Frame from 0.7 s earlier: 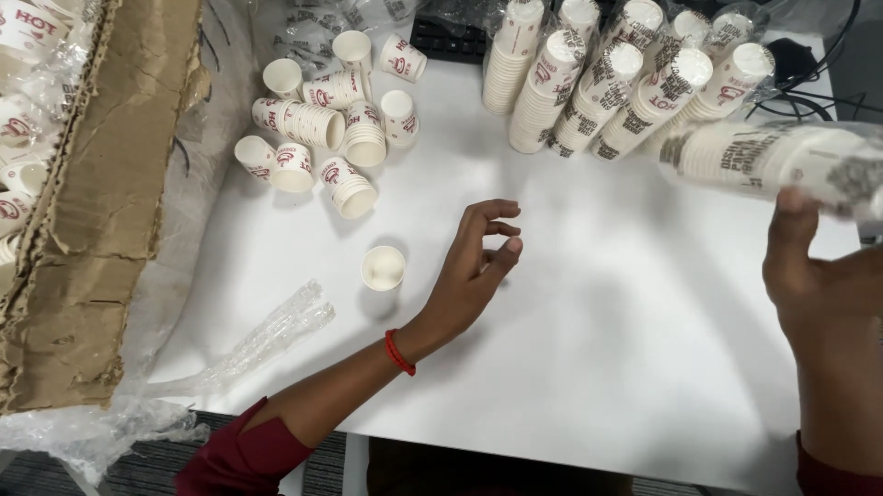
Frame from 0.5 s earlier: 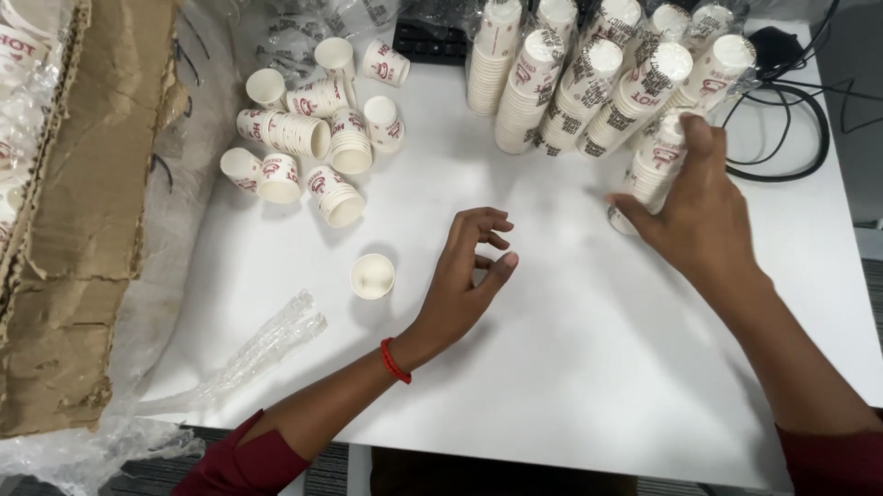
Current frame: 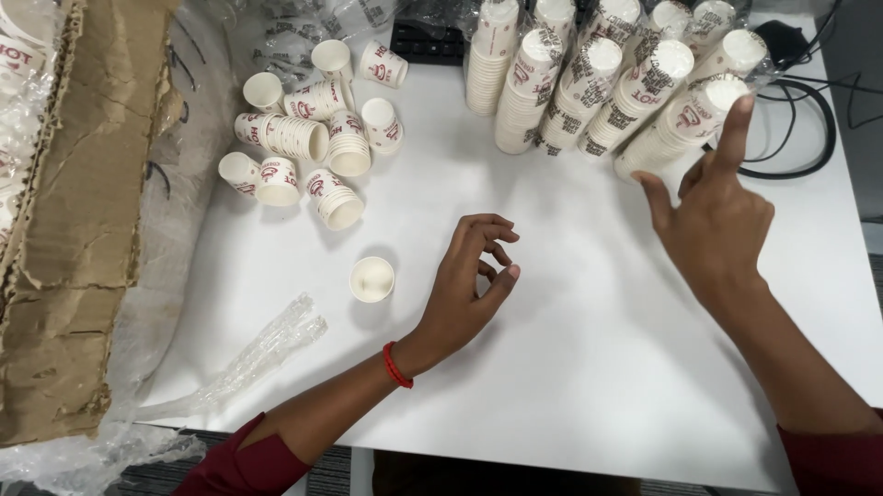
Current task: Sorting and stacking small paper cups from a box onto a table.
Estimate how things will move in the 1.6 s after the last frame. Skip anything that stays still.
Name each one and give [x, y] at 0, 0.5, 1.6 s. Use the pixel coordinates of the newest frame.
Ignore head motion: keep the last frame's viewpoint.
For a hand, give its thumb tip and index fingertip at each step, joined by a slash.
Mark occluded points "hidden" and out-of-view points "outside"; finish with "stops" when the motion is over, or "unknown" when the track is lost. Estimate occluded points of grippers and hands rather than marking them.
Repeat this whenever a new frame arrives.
single white paper cup: [371, 280] [371, 280] [495, 301]
left hand: [516, 268]/[515, 240] [455, 255]/[460, 217] [352, 267]/[401, 217]
right hand: [639, 181]/[732, 122] [500, 317]/[515, 314] [490, 329]/[500, 307]

